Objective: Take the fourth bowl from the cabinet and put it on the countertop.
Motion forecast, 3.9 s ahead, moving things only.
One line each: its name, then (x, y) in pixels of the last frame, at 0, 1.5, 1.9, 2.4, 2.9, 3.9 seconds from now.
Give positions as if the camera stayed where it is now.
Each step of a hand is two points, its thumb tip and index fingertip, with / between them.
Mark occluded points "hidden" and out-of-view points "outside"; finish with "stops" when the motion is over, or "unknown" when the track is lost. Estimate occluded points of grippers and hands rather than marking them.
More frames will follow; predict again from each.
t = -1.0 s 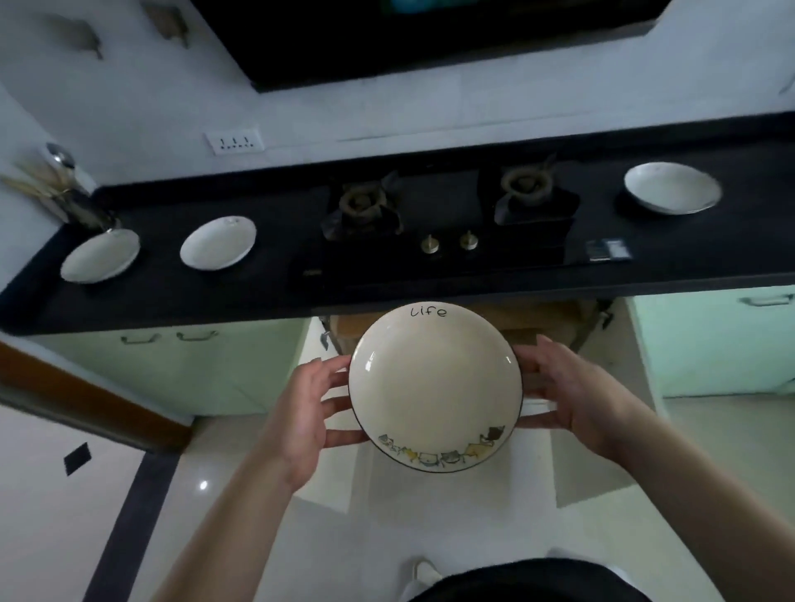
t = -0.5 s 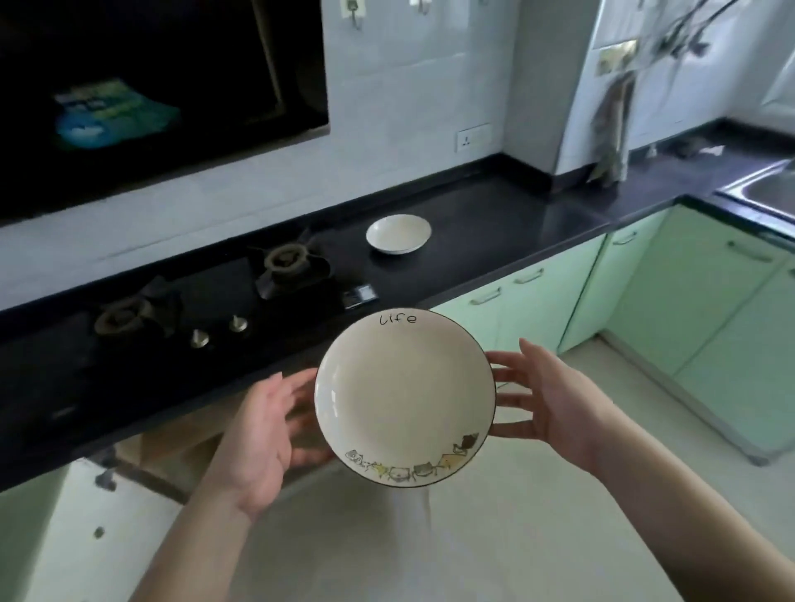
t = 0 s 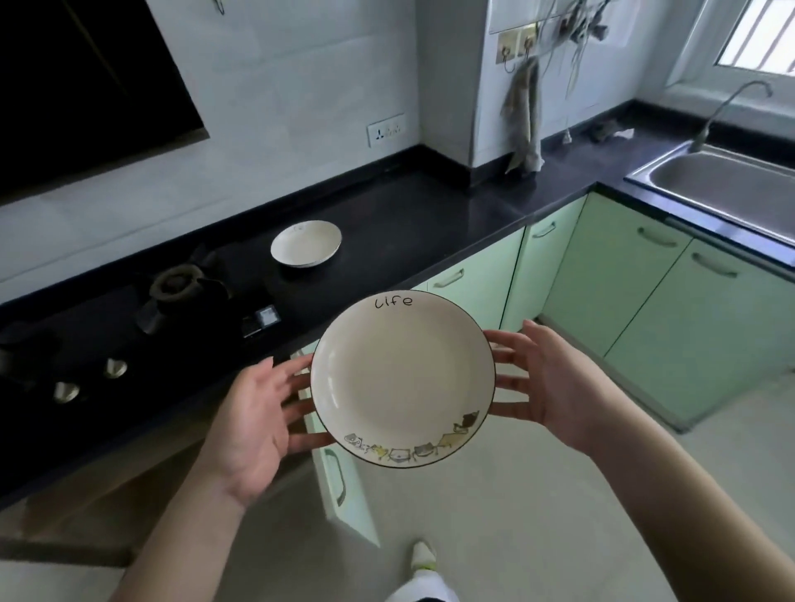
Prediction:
white bowl with 'Life' lettering and cartoon cats: (402, 379) (428, 216) (395, 214) (408, 218) (415, 210) (400, 198)
left hand: (271, 360)/(318, 356) (363, 223)/(384, 217) (337, 211)/(353, 215) (365, 217)/(374, 222) (378, 212)/(382, 217) (368, 200)/(373, 198)
right hand: (522, 324)/(477, 336) (469, 186)/(455, 196) (430, 192)/(422, 203) (434, 201)/(431, 205) (437, 194)/(434, 196) (420, 182)/(418, 188)

